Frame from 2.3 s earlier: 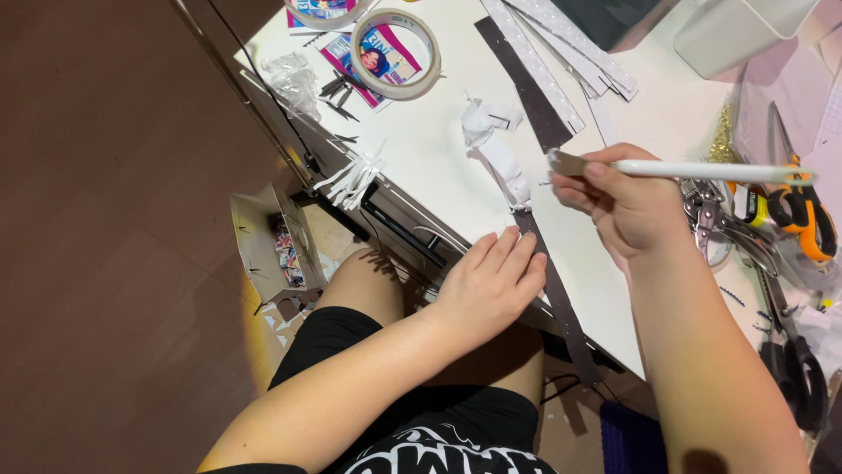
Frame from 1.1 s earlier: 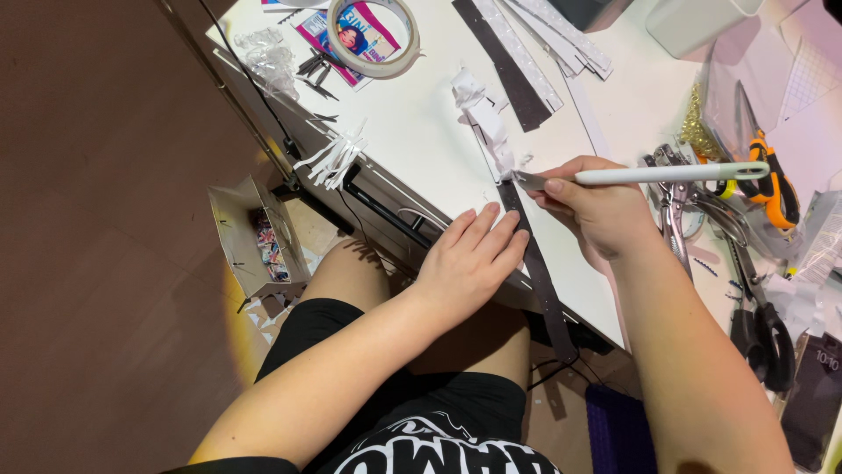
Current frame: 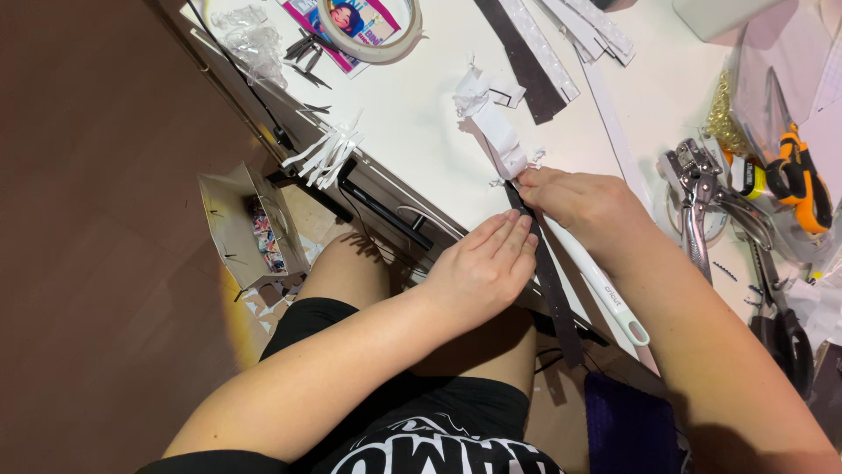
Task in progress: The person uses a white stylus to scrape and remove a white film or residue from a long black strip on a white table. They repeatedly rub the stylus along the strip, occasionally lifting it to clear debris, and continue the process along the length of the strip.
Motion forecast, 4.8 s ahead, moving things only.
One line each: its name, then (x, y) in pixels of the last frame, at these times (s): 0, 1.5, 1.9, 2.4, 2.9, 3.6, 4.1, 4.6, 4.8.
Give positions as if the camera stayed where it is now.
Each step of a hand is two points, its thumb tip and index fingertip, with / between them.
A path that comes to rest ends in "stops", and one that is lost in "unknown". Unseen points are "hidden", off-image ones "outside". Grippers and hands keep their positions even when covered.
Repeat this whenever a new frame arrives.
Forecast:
white-handled scraper stylus: (588, 270) (690, 126) (590, 258) (575, 250) (559, 227) (703, 108) (602, 276) (579, 244) (645, 178)
white paper backing film: (492, 125) (517, 65) (518, 77) (518, 77) (526, 74) (520, 70) (517, 69) (517, 69) (524, 65)
left hand: (530, 253)/(532, 239) (531, 252)/(530, 237) (525, 254)/(530, 239) (525, 253)/(530, 238) (530, 252)/(530, 239) (511, 246)/(525, 241) (514, 237)/(525, 236) (533, 256)/(529, 238) (539, 250)/(531, 233)
right hand: (531, 201)/(525, 202) (581, 155)/(575, 146) (538, 210)/(530, 202) (528, 195)/(521, 192) (512, 173)/(506, 168) (580, 131)/(580, 118) (548, 223)/(541, 216) (533, 184)/(524, 183) (532, 166)/(529, 157)

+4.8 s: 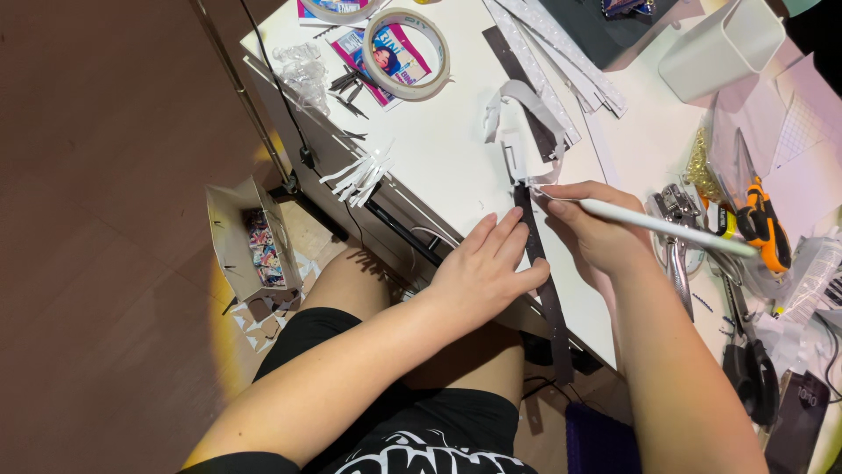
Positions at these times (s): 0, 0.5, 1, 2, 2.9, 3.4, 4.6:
white-handled scraper stylus: (638, 220) (591, 265) (589, 259) (654, 229) (577, 259) (575, 251) (553, 217)
white paper backing film: (537, 116) (533, 116) (531, 113) (540, 108) (541, 111) (523, 106) (471, 125)
left hand: (543, 278)/(537, 262) (533, 265)/(539, 264) (537, 267)/(539, 264) (528, 255)/(527, 261) (537, 263)/(535, 262) stops
right hand: (539, 202)/(536, 195) (542, 221)/(535, 210) (534, 208)/(528, 205) (568, 214)/(561, 195) (537, 203)/(530, 202) (531, 194)/(525, 194) (523, 159)/(522, 169)

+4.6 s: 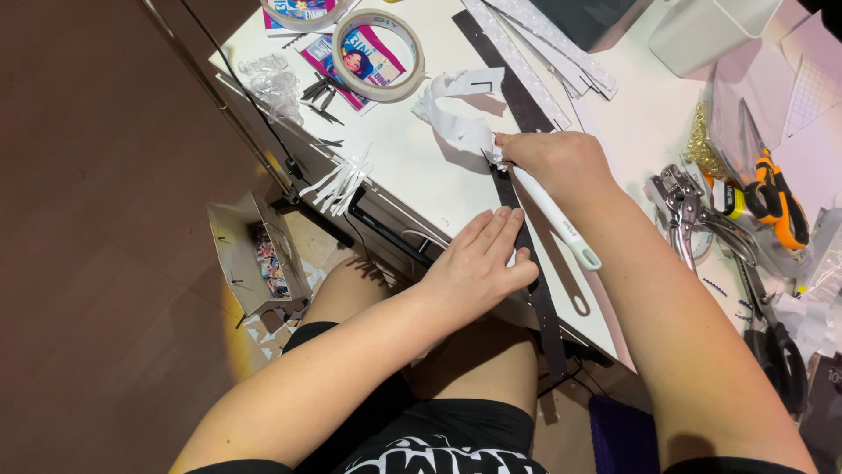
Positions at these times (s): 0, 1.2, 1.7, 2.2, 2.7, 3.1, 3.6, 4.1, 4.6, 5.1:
white-handled scraper stylus: (546, 207) (684, 88) (688, 216) (589, 253) (573, 230) (566, 200) (628, 134) (582, 230) (625, 153) (577, 195)
white paper backing film: (454, 118) (567, 104) (507, 135) (507, 135) (511, 128) (515, 108) (513, 107) (514, 126) (508, 107) (518, 109)
right hand: (510, 149)/(509, 160) (624, 106)/(618, 111) (581, 191)/(570, 175) (534, 217)/(526, 205) (526, 187)/(514, 180) (523, 161)/(512, 156) (540, 162)/(531, 157) (546, 202)/(519, 180) (522, 159)/(521, 153) (521, 167)/(512, 157)

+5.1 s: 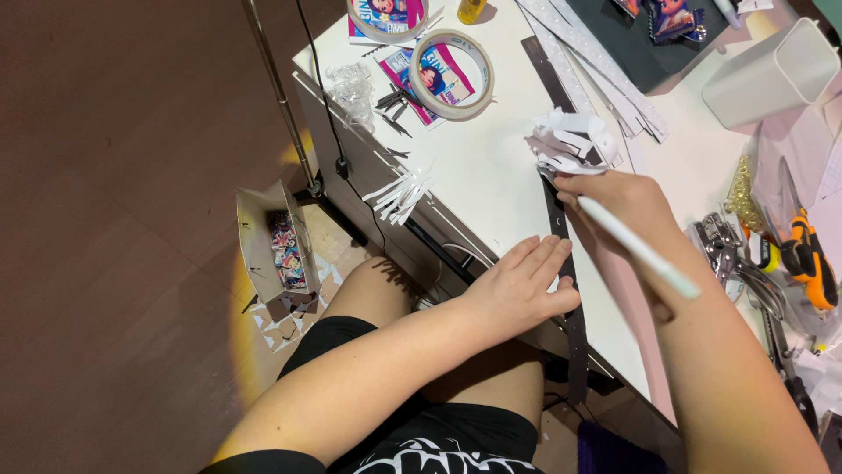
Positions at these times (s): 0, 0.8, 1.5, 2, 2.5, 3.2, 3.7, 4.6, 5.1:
white-handled scraper stylus: (618, 230) (606, 227) (669, 222) (638, 268) (634, 227) (607, 219) (611, 237) (613, 222) (570, 214)
white paper backing film: (572, 141) (567, 134) (569, 149) (559, 163) (566, 146) (564, 129) (565, 141) (563, 130) (551, 120)
right hand: (566, 196)/(558, 185) (564, 186)/(555, 184) (582, 220)/(568, 206) (572, 230)/(559, 221) (570, 202)/(563, 192) (557, 181)/(549, 177) (558, 197)/(546, 190) (566, 184)/(560, 183) (549, 172)/(540, 173)

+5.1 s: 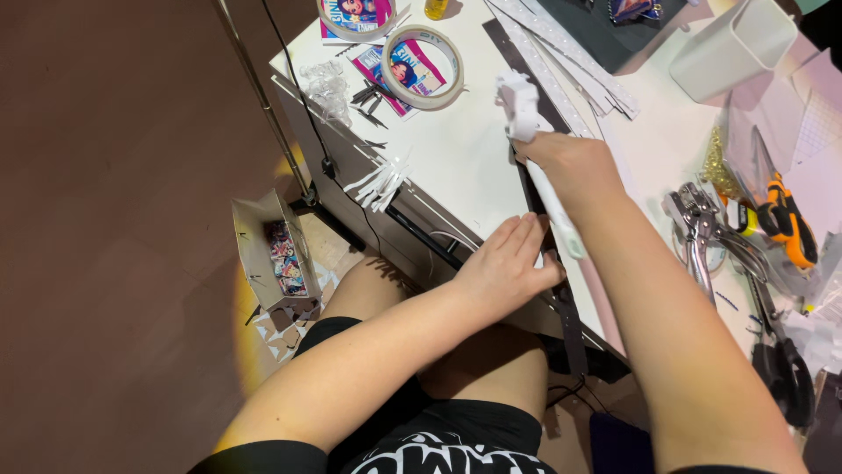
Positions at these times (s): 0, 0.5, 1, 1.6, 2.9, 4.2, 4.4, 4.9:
white-handled scraper stylus: (546, 194) (632, 198) (650, 335) (618, 394) (574, 395) (674, 302) (642, 316) (640, 299)
long black strip: (551, 250) (566, 251) (569, 252) (573, 262) stops
white paper backing film: (520, 105) (566, 87) (592, 133) (595, 202) (582, 210) (567, 280) (594, 286) (580, 271)
left hand: (553, 257)/(553, 255) (584, 277)/(560, 247) (553, 218)/(559, 194) (586, 254)/(579, 258) (559, 260)/(572, 280) (573, 327)/(569, 323) (566, 311)/(557, 283) (562, 327)/(548, 323)
right hand: (522, 155)/(514, 156) (557, 165)/(551, 148) (598, 272)/(599, 259) (580, 312)/(586, 307) (569, 319)/(576, 317) (604, 306)/(589, 293) (574, 315)/(571, 320) (567, 312)/(581, 313)

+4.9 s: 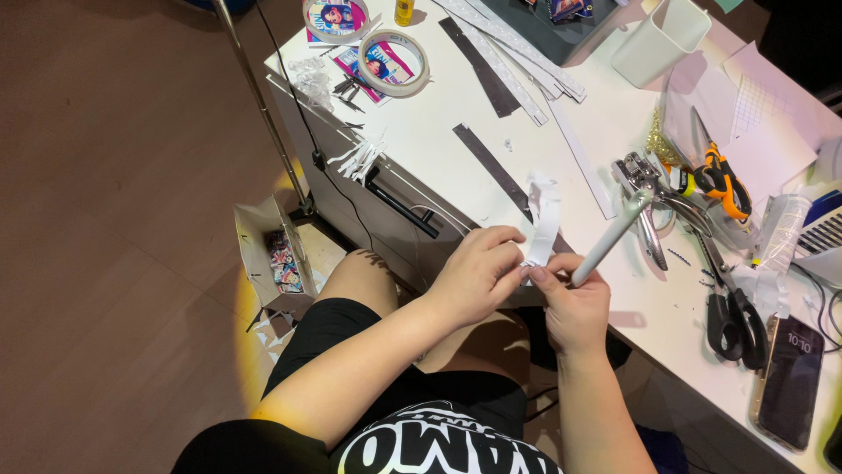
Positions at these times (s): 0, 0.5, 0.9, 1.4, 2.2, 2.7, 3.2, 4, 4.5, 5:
white-handled scraper stylus: (600, 250) (546, 261) (593, 254) (557, 229) (540, 219) (519, 197) (480, 200) (508, 109) (477, 184) (611, 139)
white paper backing film: (543, 224) (539, 222) (519, 234) (500, 272) (493, 241) (455, 228) (453, 263) (438, 235) (463, 230) hidden
left hand: (528, 270)/(516, 269) (527, 245)/(527, 211) (482, 214)/(470, 235) (466, 201)/(472, 175) (536, 266)/(496, 225) (468, 212)/(464, 211) (449, 211)/(451, 242) (445, 197)/(451, 208) (461, 180)/(466, 198) (467, 148)/(473, 181)
right hand: (538, 268)/(551, 269) (503, 271)/(508, 278) (535, 249)/(538, 251) (527, 247)/(541, 236) (498, 244)/(502, 237) (501, 225)/(513, 209) (489, 232)/(489, 219) (500, 155)/(503, 150) (476, 211)/(474, 202) (548, 156)/(519, 172)

